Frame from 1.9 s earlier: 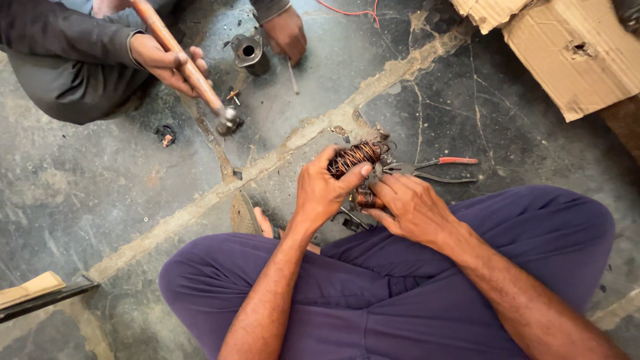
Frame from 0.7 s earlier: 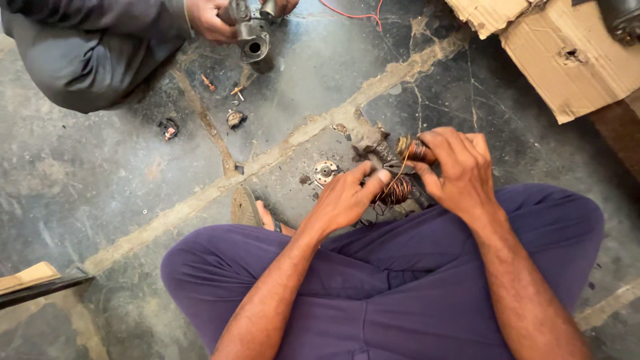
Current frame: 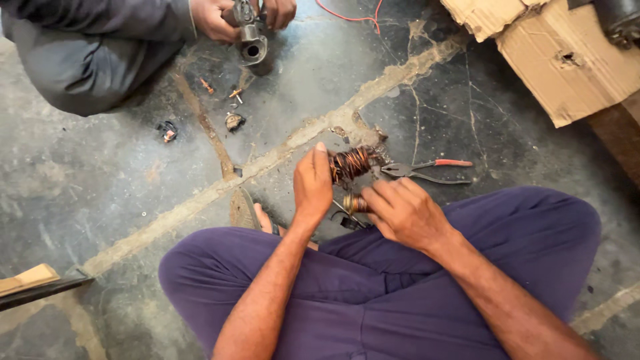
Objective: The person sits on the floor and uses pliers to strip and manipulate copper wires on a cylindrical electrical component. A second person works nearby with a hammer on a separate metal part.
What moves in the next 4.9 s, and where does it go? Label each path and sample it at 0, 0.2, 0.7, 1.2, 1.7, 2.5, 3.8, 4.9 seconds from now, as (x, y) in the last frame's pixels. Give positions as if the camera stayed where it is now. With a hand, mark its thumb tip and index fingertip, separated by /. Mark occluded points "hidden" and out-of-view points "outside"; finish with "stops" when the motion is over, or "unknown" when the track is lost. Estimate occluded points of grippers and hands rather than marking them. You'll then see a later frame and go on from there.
tangled copper wire bundle: (350, 164) (367, 167) (396, 205) (358, 177) (367, 174) (341, 166) (361, 176) (333, 164)
small copper-wound metal spool: (358, 204) (371, 201) (400, 176) (390, 179) (400, 175) (354, 205) (391, 183) (356, 194)
left hand: (319, 144)/(330, 156) (338, 151)/(339, 164) (373, 176)/(367, 197) (331, 154)/(338, 181) (380, 190)/(367, 164) (333, 144)/(323, 160) (379, 193)/(350, 158) (346, 167)/(335, 150)
right hand: (373, 215)/(367, 189) (386, 200)/(374, 190) (411, 188)/(402, 156) (388, 197)/(387, 177) (392, 187)/(392, 164) (369, 214)/(360, 190) (391, 195)/(397, 177) (375, 214)/(361, 189)

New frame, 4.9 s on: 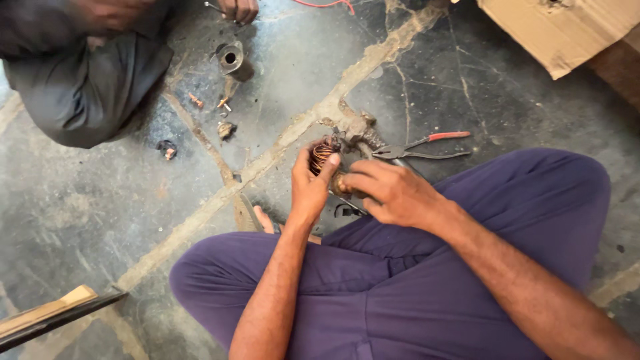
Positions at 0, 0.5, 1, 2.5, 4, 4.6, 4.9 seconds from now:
tangled copper wire bundle: (324, 157) (325, 175) (316, 155) (330, 155) (350, 162) (376, 180) (395, 193)
small copper-wound metal spool: (346, 184) (362, 169) (350, 133) (378, 126) (391, 134) (382, 137) (400, 112)
left hand: (337, 159)/(325, 144) (332, 167)/(325, 140) (295, 141)/(307, 133) (340, 148)/(326, 138) (349, 148)/(342, 130) (392, 209)/(378, 156) (394, 209)/(389, 175)
right hand: (368, 201)/(350, 178) (356, 181)/(356, 152) unknown

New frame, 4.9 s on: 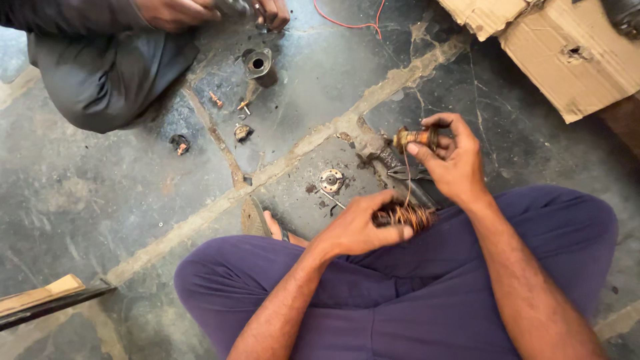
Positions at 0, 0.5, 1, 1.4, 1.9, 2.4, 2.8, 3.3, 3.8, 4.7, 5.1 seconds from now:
tangled copper wire bundle: (405, 217) (325, 158) (387, 213) (336, 175) (370, 197) (334, 174) (347, 167) (358, 180) (331, 174) (313, 168) (295, 162)
small copper-wound metal spool: (417, 139) (358, 211) (396, 158) (353, 210) (384, 170) (352, 200) (375, 178) (384, 161) (360, 187) (427, 142) (416, 230)
left hand: (404, 233)/(401, 198) (316, 154)/(317, 144) (370, 193)/(372, 194) (324, 159)/(322, 160) (354, 168)/(359, 183) (306, 145)/(323, 161) (326, 153)/(346, 163) (363, 180)/(362, 158) (322, 153)/(342, 159) (298, 149)/(319, 150) (277, 144)/(299, 147)
right hand: (409, 151)/(420, 128) (363, 223)/(361, 205) (402, 173)/(405, 150) (374, 223)/(363, 205) (397, 185)/(392, 162) (375, 212)/(359, 201) (388, 188)/(385, 160) (382, 170)/(394, 146) (376, 199)/(367, 175) (421, 155)/(432, 140) (422, 227)/(424, 200)

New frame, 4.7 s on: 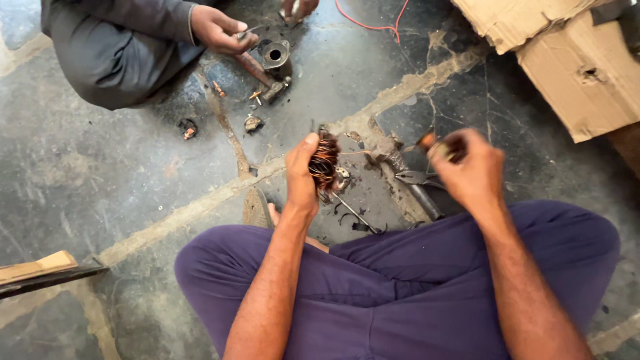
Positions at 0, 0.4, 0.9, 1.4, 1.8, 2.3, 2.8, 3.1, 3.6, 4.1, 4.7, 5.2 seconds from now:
tangled copper wire bundle: (323, 160) (306, 152) (259, 144) (222, 146) (264, 134) (287, 127) (366, 154) (345, 132) (377, 184) (394, 194) (359, 162) (353, 154)
small copper-wound metal spool: (436, 146) (420, 230) (449, 237) (463, 261) (486, 258) (514, 254) (499, 179) (375, 281) (455, 142) (436, 135) (410, 215) (405, 217)
left hand: (311, 139)/(331, 143) (291, 132)/(311, 137) (235, 130)/(262, 134) (215, 138)/(227, 135) (277, 125)/(262, 125) (252, 124)/(282, 119) (373, 155)/(363, 145) (306, 127)/(339, 125) (366, 169)/(366, 158) (397, 194)/(389, 167) (321, 145)/(353, 139) (340, 147)/(344, 129)
right hand: (430, 158)/(441, 144) (426, 227)/(430, 201) (473, 209)/(487, 187) (560, 176)/(585, 123) (579, 168)/(613, 114) (519, 251)/(509, 214) (509, 220)/(508, 177) (387, 288)/(381, 262) (469, 173)/(436, 144) (441, 163)/(418, 136) (403, 227)/(413, 202) (414, 235)/(430, 211)

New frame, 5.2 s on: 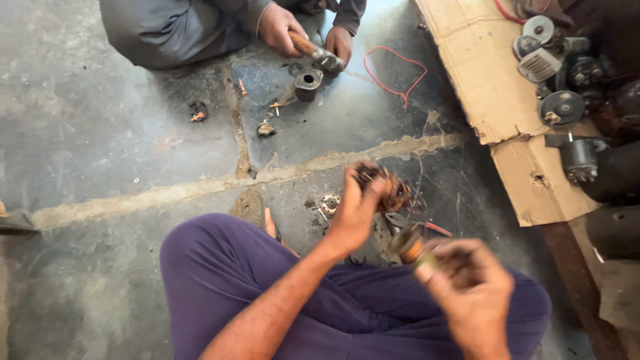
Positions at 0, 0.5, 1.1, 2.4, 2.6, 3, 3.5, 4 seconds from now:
tangled copper wire bundle: (384, 189) (407, 232) (409, 246) (410, 238) (397, 214) (403, 225) (418, 237) (418, 241)
small copper-wound metal spool: (416, 251) (469, 198) (436, 227) (446, 209) (433, 228) (435, 250) (445, 220) (449, 230)
left hand: (380, 179)/(377, 167) (410, 228)/(404, 211) (402, 214)/(411, 215) (417, 239)/(413, 219) (407, 216)/(400, 198) (397, 220)/(399, 202) (422, 245)/(423, 217) (425, 257)/(424, 211)
right hand: (422, 267)/(437, 250) (471, 215)/(491, 208) (428, 236)/(437, 220) (450, 219)/(460, 209) (444, 242)/(455, 230) (420, 255)/(425, 243) (452, 225)/(468, 214) (460, 243)/(455, 229)

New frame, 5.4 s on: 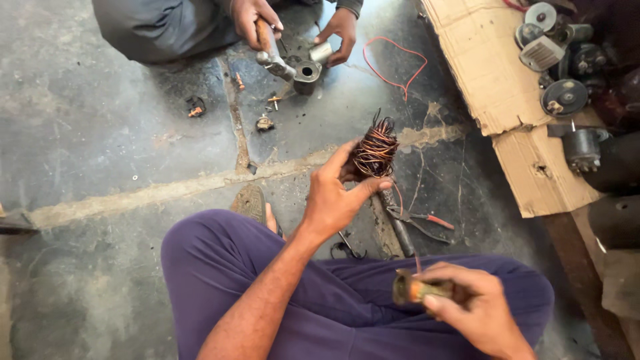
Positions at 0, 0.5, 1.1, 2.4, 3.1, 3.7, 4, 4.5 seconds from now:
tangled copper wire bundle: (375, 151) (368, 153) (381, 189) (374, 164) (352, 143) (327, 143) (311, 136) (419, 301)
small copper-wound metal spool: (422, 290) (449, 328) (543, 299) (454, 279) (444, 330) (513, 348) (542, 273) (572, 105)
left hand: (389, 183)/(371, 142) (376, 179)/(356, 132) (386, 222)/(380, 194) (368, 170)/(376, 151) (340, 144)/(355, 140) (312, 140)/(329, 141) (309, 134)/(310, 129) (402, 318)/(434, 279)
right hand: (441, 275)/(439, 257) (464, 333)/(457, 305) (561, 295)/(556, 258) (480, 275)/(463, 278) (478, 314)/(458, 297) (533, 326)/(502, 307) (539, 285)/(538, 265) (597, 147)/(600, 120)

